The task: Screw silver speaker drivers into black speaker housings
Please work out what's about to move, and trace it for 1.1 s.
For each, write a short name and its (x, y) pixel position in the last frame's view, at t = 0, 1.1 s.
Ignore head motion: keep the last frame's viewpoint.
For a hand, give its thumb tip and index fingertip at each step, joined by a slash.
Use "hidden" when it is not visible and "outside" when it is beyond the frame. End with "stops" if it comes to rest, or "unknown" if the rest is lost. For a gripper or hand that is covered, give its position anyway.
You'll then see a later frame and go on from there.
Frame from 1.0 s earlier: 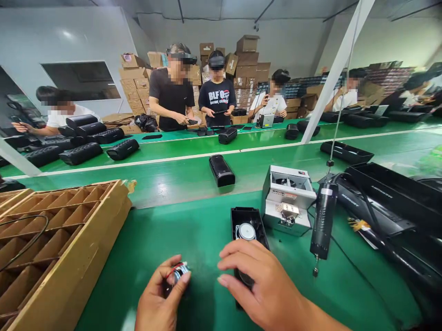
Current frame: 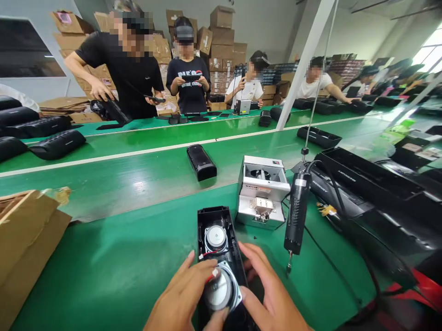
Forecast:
black speaker housing: (221, 268) (225, 250)

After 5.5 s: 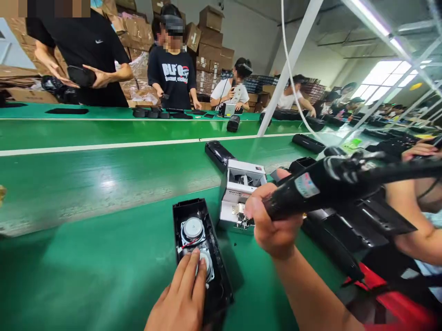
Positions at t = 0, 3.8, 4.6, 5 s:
small silver speaker driver: (193, 230) (196, 261) (200, 259) (200, 259)
large silver speaker driver: (204, 266) (205, 304) stops
black speaker housing: (202, 257) (198, 275) (200, 282) (200, 282)
black electric screwdriver: (304, 190) (297, 183) (261, 195) (253, 196)
left hand: (194, 298)/(204, 264) (189, 266)/(193, 246) (194, 269)/(193, 247) (195, 267)/(194, 245)
right hand: (255, 199)/(279, 171) (258, 193)/(277, 172) (221, 212)/(229, 216) (218, 213)/(230, 203)

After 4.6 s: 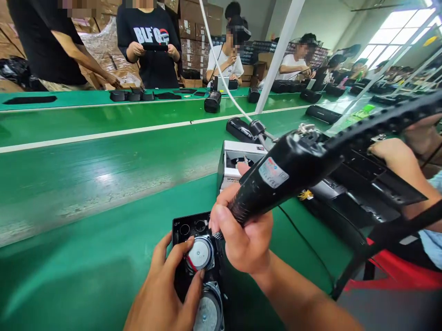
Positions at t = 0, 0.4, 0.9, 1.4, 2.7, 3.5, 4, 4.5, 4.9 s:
black speaker housing: (202, 279) (201, 280) (201, 275) (202, 275) (203, 279) (205, 279) (204, 278) (206, 279) (206, 269)
black electric screwdriver: (268, 182) (257, 184) (306, 240) (356, 227) (333, 161) (269, 185) (260, 199) (237, 189) (432, 171)
left hand: (193, 267)/(190, 242) (194, 265)/(191, 240) (191, 266)/(191, 243) (190, 267)/(187, 240) (194, 266)/(202, 241) (196, 265)/(201, 243) (197, 263)/(199, 242) (198, 261)/(200, 240) (195, 256)/(196, 239)
right hand: (217, 208)/(227, 213) (213, 208)/(227, 195) (228, 238)/(261, 200) (259, 222)/(301, 183) (253, 193)/(272, 158) (220, 207)/(240, 173) (213, 217)/(225, 194) (202, 216)/(215, 207) (288, 188)/(342, 148)

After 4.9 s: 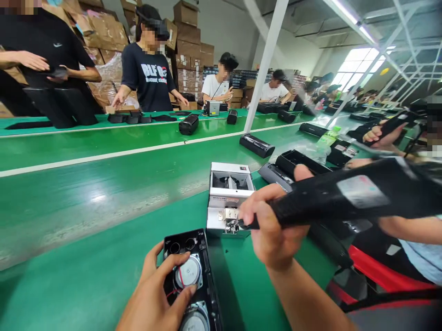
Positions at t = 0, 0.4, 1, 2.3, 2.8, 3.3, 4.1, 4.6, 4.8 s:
small silver speaker driver: (189, 272) (186, 275) (186, 275) (185, 275) (177, 253) stops
large silver speaker driver: (195, 322) (195, 322) (195, 322) (195, 322) (183, 300) stops
black speaker housing: (194, 291) (192, 306) (189, 312) (189, 302) (186, 284) (187, 285) (187, 283) (180, 277) (180, 277)
black electric screwdriver: (331, 196) (270, 194) (269, 260) hidden (288, 187) (270, 209) (222, 226) (283, 219) (312, 220)
left hand: (183, 279)/(185, 260) (185, 282)/(186, 259) (186, 287)/(189, 260) (182, 281)/(185, 258) (180, 284)/(171, 245) (180, 307)/(173, 250) (178, 305)/(172, 250) (183, 294)/(172, 249) (202, 287)/(210, 277)
right hand: (252, 209)/(283, 179) (238, 215)/(254, 185) (219, 266)/(239, 229) unknown

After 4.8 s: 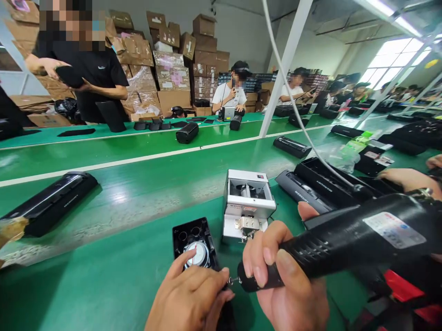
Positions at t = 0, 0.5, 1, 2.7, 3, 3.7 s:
large silver speaker driver: (204, 301) (204, 301) (204, 302) (203, 302) (205, 294) (207, 287)
black speaker housing: (200, 274) (200, 274) (206, 287) (200, 280) (204, 278) (208, 276)
black electric screwdriver: (345, 241) (340, 207) (319, 225) (242, 231) (362, 219) (295, 320)
left hand: (221, 291)/(229, 282) (235, 198)/(245, 183) (194, 314)/(204, 280) (195, 303)/(197, 277) (197, 291)/(197, 272) (203, 292)/(204, 272)
right hand: (288, 245)/(308, 211) (271, 210)/(301, 181) (255, 234)/(277, 197) (213, 256)/(221, 241) (271, 218)/(315, 185) (273, 313)/(302, 278)

